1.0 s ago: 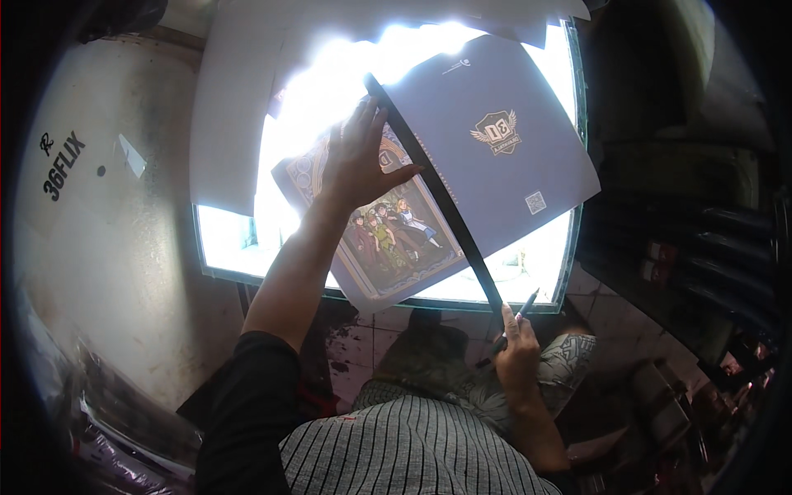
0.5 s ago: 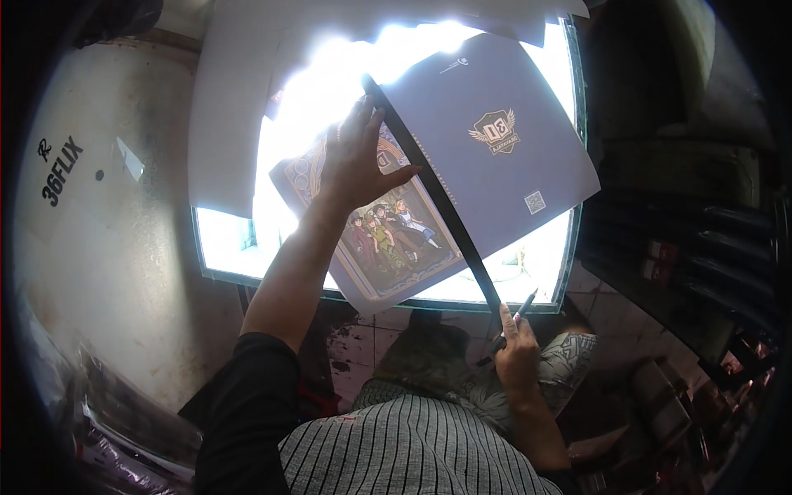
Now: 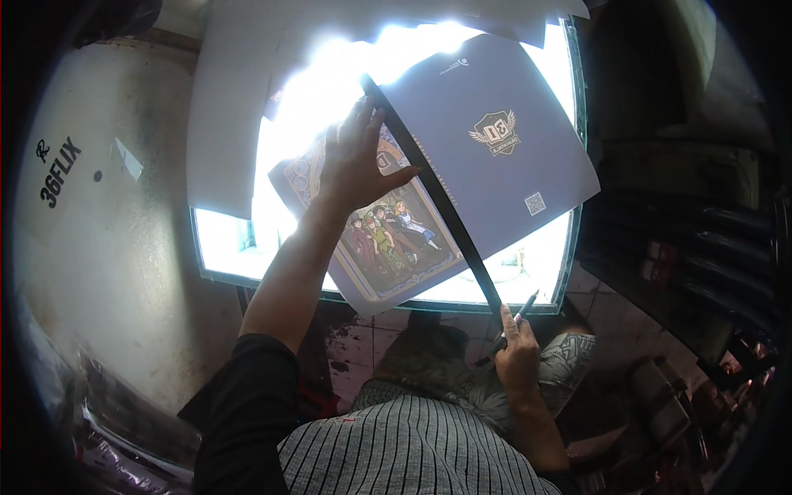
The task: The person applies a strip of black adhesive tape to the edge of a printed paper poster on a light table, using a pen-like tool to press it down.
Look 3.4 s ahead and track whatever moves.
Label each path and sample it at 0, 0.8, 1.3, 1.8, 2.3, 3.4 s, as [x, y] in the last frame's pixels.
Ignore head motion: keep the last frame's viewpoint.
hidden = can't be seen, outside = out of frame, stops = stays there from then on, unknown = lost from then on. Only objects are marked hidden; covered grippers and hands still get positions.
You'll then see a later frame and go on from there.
dark pen-like tool: [516, 322] [514, 319] [519, 320] hidden hidden [520, 180]

